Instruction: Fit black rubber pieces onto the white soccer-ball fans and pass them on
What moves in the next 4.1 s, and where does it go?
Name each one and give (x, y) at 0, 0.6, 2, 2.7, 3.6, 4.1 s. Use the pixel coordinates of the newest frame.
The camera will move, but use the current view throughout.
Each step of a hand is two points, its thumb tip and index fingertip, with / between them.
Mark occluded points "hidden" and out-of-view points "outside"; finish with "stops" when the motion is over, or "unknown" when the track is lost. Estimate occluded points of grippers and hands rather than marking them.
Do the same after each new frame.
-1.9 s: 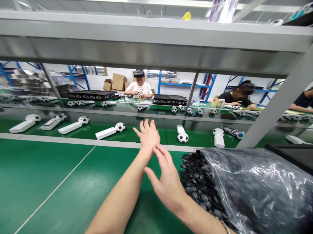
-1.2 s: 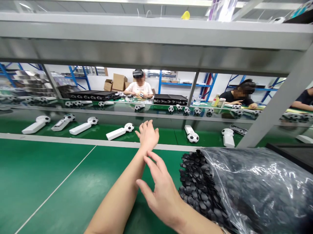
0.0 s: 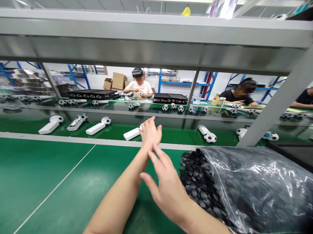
left hand: (159, 125)/(155, 117) (159, 123)/(155, 116) (175, 133)/(179, 126) (177, 134)/(179, 127) (157, 127)/(157, 124) (162, 127)/(161, 121)
right hand: (145, 174)/(148, 151) (140, 188)/(142, 161) (168, 159)/(179, 163) (169, 160)/(180, 164) (154, 172)/(156, 150) (146, 186)/(146, 158)

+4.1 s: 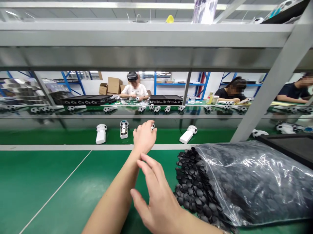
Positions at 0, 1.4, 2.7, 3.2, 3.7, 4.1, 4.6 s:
left hand: (156, 128)/(155, 122) (170, 133)/(171, 128) unknown
right hand: (140, 188)/(139, 160) (164, 161)/(170, 162) (165, 165)/(173, 152) unknown

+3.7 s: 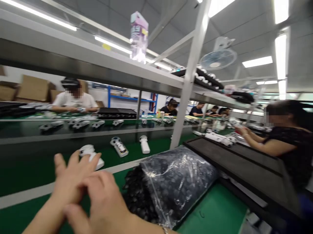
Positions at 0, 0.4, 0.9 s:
right hand: (64, 218)/(75, 193) (74, 207)/(73, 191) (68, 218)/(68, 201)

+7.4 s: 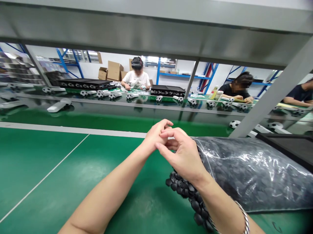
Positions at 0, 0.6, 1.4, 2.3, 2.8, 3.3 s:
left hand: (169, 133)/(172, 126) (169, 135)/(173, 126) (167, 134)/(172, 125) (167, 136)/(172, 125) (168, 135)/(175, 129) (180, 139)/(181, 132)
right hand: (159, 145)/(160, 137) (163, 144)/(160, 137) (160, 147)/(163, 139) (160, 151)/(162, 143) (159, 149)/(162, 140) (166, 146)/(163, 139)

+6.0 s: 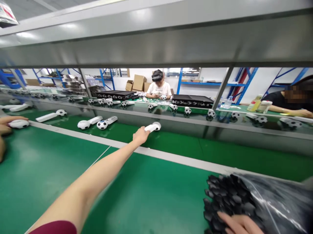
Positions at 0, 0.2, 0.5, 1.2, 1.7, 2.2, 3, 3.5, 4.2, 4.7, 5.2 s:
white soccer-ball fan: (152, 127) (157, 148) (155, 193) (173, 212) (172, 208) (175, 209) (171, 198) (173, 201) (174, 201) (177, 198) (181, 199)
black rubber piece: hidden hidden (217, 226) (187, 226) (183, 217) (184, 217) (171, 206) (171, 205) (170, 207) (169, 203) hidden
black rubber piece: hidden hidden hidden hidden hidden hidden (198, 209) (192, 214) (185, 219) (181, 216) (171, 213)
left hand: (149, 131)/(146, 130) (149, 152)/(147, 145) (138, 216)/(144, 187) (186, 230)/(182, 187) (183, 222)/(182, 187) (182, 222)/(182, 189) (167, 205)/(184, 186) (185, 225)/(184, 187) (187, 223)/(183, 189) (183, 222)/(186, 191) (180, 225)/(191, 199)

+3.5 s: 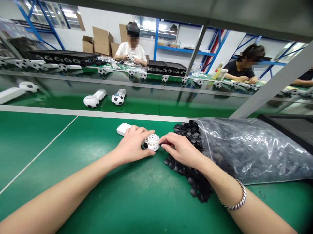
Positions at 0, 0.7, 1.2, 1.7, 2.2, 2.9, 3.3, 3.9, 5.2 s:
white soccer-ball fan: (146, 140) (146, 140) (148, 137) (151, 137) (151, 137) (151, 137) (151, 137) (152, 136) (144, 129)
black rubber piece: (160, 144) (155, 149) (152, 149) (145, 148) (146, 149) (145, 148) (145, 148) (145, 148) hidden
black rubber piece: hidden hidden hidden (161, 145) (156, 150) (161, 143) (156, 150) (155, 149) (138, 139)
left hand: (155, 152)/(155, 132) (156, 151)/(155, 134) (154, 151)/(156, 134) (151, 153)/(160, 137) (155, 156)/(161, 138) (156, 153)/(160, 137) (157, 154)/(159, 137) (157, 153)/(159, 138) (139, 142)/(147, 130)
right hand: (164, 146)/(160, 146) (159, 148)/(160, 150) (167, 148)/(166, 148) (165, 146)/(161, 145) (160, 149)/(157, 151) (165, 143)/(161, 144) (161, 150)/(158, 152) (168, 164)/(167, 158) (158, 155)/(154, 155)

